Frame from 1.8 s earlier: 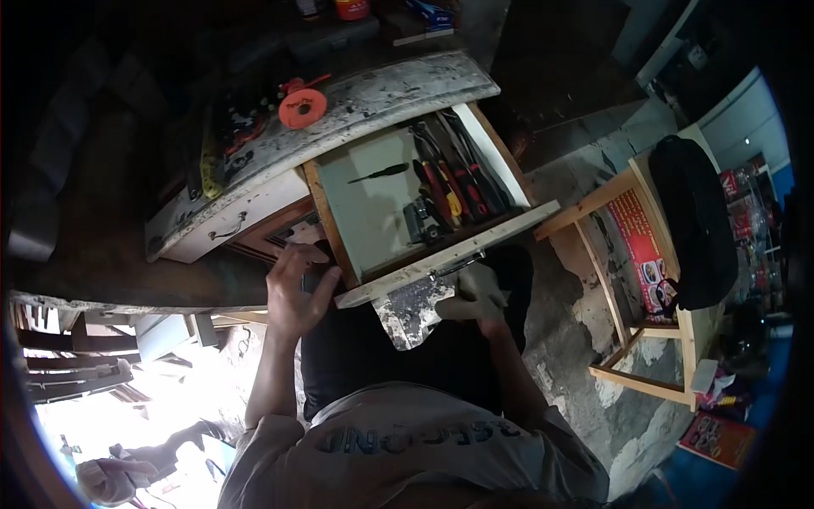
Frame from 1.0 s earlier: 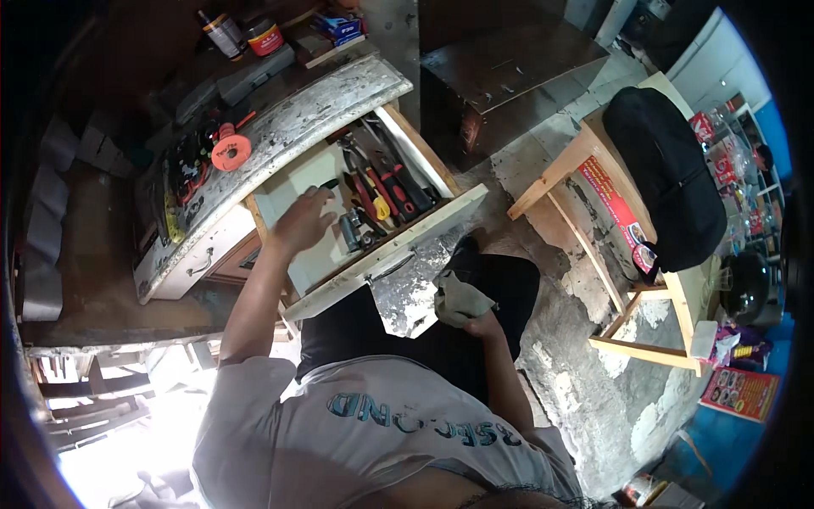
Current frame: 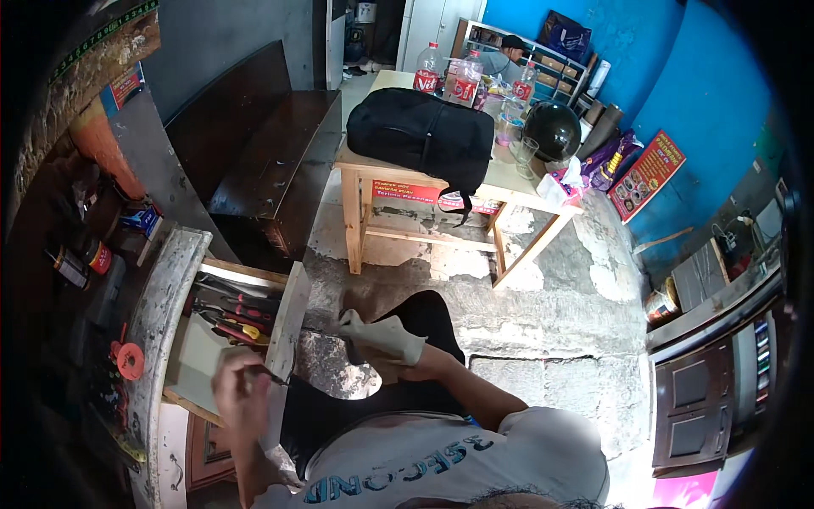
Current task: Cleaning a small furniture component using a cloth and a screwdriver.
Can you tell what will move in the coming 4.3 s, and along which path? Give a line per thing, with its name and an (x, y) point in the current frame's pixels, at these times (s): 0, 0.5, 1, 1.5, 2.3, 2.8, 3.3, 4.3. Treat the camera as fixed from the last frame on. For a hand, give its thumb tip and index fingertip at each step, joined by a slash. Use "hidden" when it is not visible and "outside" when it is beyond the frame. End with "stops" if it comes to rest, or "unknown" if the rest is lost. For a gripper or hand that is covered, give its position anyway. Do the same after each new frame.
grey-beige cloth: (382, 341) (338, 404) (317, 414) (307, 375) (304, 342) (319, 326) (323, 355) (350, 319)
small black screwdriver: (266, 374) (313, 402) (280, 424) (272, 429) hidden hidden hidden hidden
left hand: (267, 372)/(256, 360) (317, 403)/(301, 390) (297, 425)/(276, 416) (256, 414)/(252, 404) (318, 385)/(299, 376) (296, 372)/(275, 328) (317, 367)/(291, 327) (225, 394)/(234, 394)
right hand: (378, 370)/(364, 352) (328, 416)/(312, 406) (318, 422)/(307, 424) (331, 415)/(299, 400) (304, 339)/(290, 326) (325, 326)/(310, 328) (316, 371)/(309, 357) (354, 263)/(353, 274)

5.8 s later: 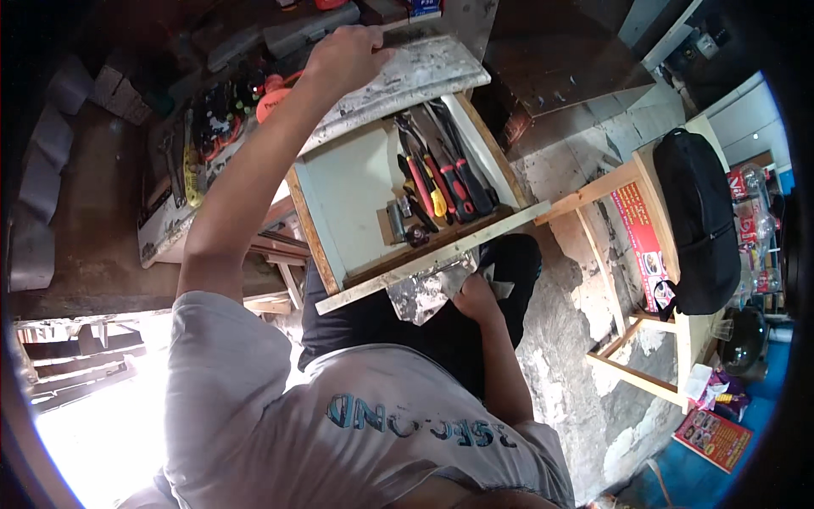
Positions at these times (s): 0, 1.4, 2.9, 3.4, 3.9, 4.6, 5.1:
grey-beige cloth: (490, 282) (474, 290) (447, 289) (444, 306) (445, 286) (474, 288) (450, 292)
long metal socket: (396, 220) hidden (413, 286) (391, 291) (378, 307) (403, 301) (389, 270)
left hand: (381, 57)/(369, 51) (444, 322)/(468, 273) (420, 301)/(424, 275) (399, 288)/(403, 282) (404, 282)/(397, 283) (439, 281)/(440, 275) (389, 226)/(393, 236)
right hand: (451, 287)/(451, 276) (462, 290)/(454, 256) (432, 294)/(436, 274) (446, 307)/(430, 286) (443, 297)/(436, 270) (496, 285)/(474, 248) (429, 311)/(436, 270)

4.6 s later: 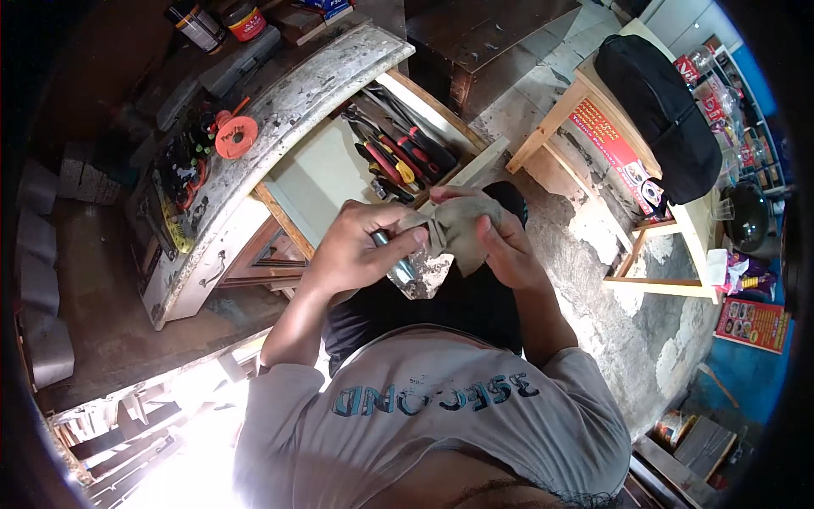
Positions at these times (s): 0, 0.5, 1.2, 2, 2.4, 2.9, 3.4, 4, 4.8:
grey-beige cloth: (458, 229) (439, 242) (424, 260) (408, 253) (414, 260) (417, 259) (446, 245) (456, 250) (460, 250)
long metal socket: (396, 260) (379, 240) (386, 248) hidden hidden hidden (391, 225) (314, 27) (311, 30)
left hand: (424, 232)/(424, 227) (364, 201)/(372, 210) (378, 222)/(367, 225) (402, 247)/(381, 208) (400, 262)/(402, 214) (408, 262)/(412, 220) (374, 226)/(368, 203) (314, 20)/(307, 13) (368, 99)/(351, 86)
right hand: (476, 218)/(446, 194) (425, 266)/(419, 227) (435, 299)/(414, 276) (422, 310)/(400, 257) (422, 266)/(421, 238) (427, 253)/(418, 249) (457, 225)/(455, 237) (445, 235)/(453, 240) (451, 233)/(458, 238)

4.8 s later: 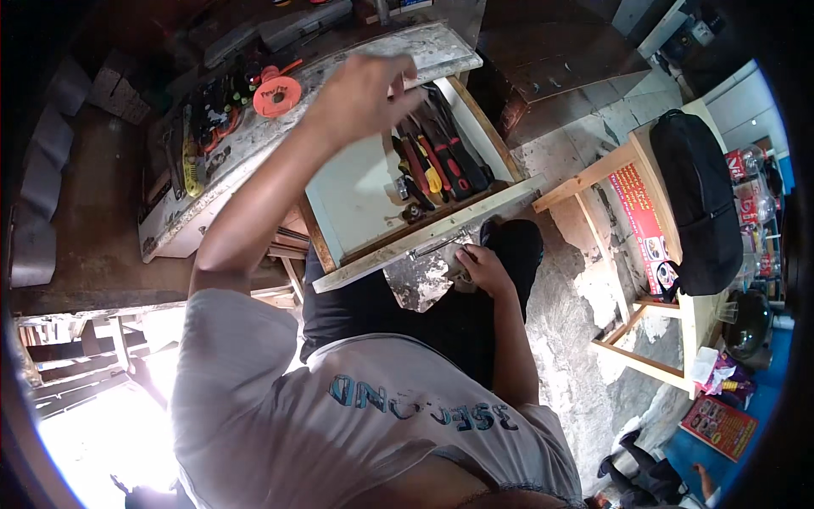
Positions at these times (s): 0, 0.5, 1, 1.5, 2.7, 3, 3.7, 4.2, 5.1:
grey-beige cloth: (463, 272) (457, 268) (468, 268) (399, 234) (477, 224) (449, 263) (481, 255) (481, 263) (474, 262)
short metal socket: (402, 188) (396, 174) (389, 157) hidden (427, 268) (446, 255) (394, 4) (390, 9) (390, 14)
left hand: (417, 97)/(404, 78) (406, 197)/(401, 177) (389, 162)/(395, 152) (418, 261)/(424, 209) (423, 290)/(407, 236) (439, 269)/(445, 241) (402, 13)/(392, 0) (390, 15)/(392, 3) (377, 407)/(412, 397)
right hand: (459, 252)/(465, 260) (454, 254)/(461, 257) (497, 268)/(484, 269) (399, 274)/(419, 227) (523, 223)/(489, 203) (458, 266)/(441, 257) (488, 237)/(482, 242) (479, 242)/(480, 254) (472, 242)/(471, 250)

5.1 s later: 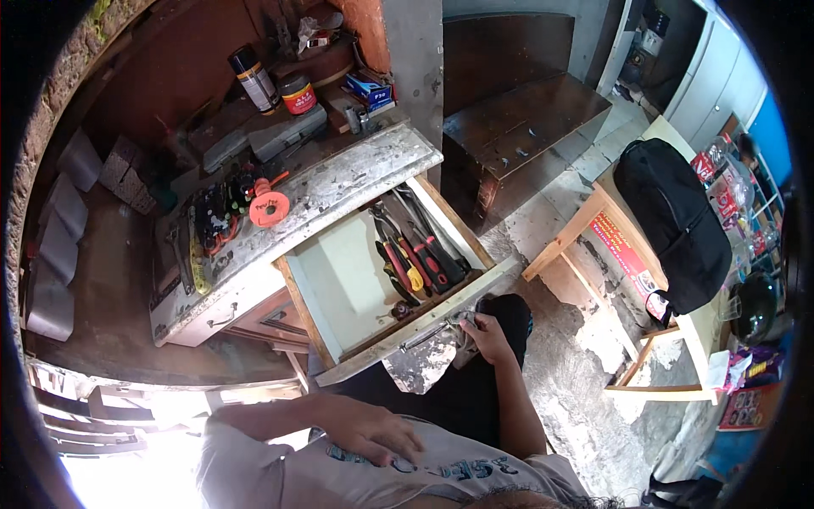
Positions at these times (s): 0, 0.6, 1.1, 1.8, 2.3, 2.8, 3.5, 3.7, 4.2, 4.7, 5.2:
left hand: (379, 475)/(413, 466) (343, 394)/(314, 383) (333, 395)/(323, 390) (244, 507)/(296, 464) outside/(428, 507) (281, 482)/(392, 471) (292, 453)/(419, 464) (288, 486)/(408, 501) (290, 426)/(401, 437) (324, 424)/(413, 444) (281, 474)/outside

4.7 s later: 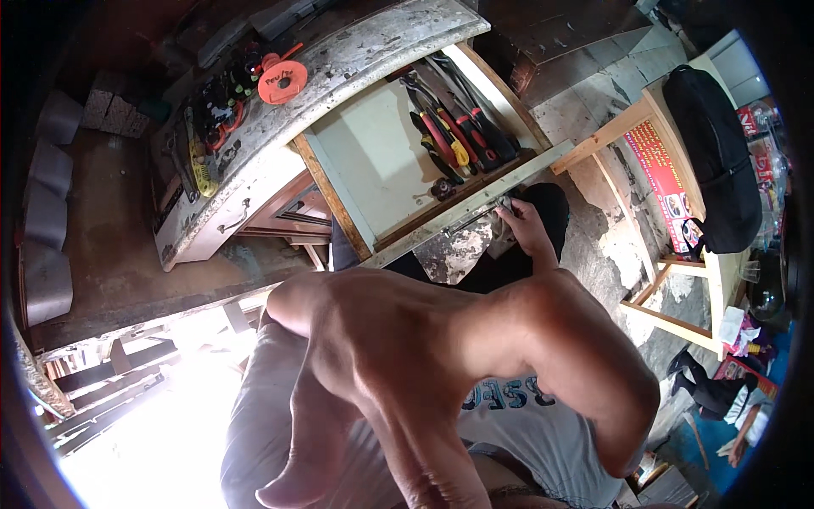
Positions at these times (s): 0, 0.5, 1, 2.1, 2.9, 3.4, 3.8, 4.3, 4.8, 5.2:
grey-beige cloth: (501, 232) (502, 233) (499, 233) (505, 235) (504, 235) (501, 238) (503, 234) (518, 212) (523, 147) (492, 130)
left hand: (468, 391)/(586, 392) (382, 482)/(478, 503) unknown
right hand: (498, 207)/(499, 216) (497, 212)/(498, 217) (495, 211)/(495, 214) (500, 214)/(501, 219) (498, 211)/(497, 214) (500, 215)/(501, 216) (502, 215)/(499, 220) (546, 201)/(531, 189) (516, 120)/(519, 103) (483, 133)/(490, 111)

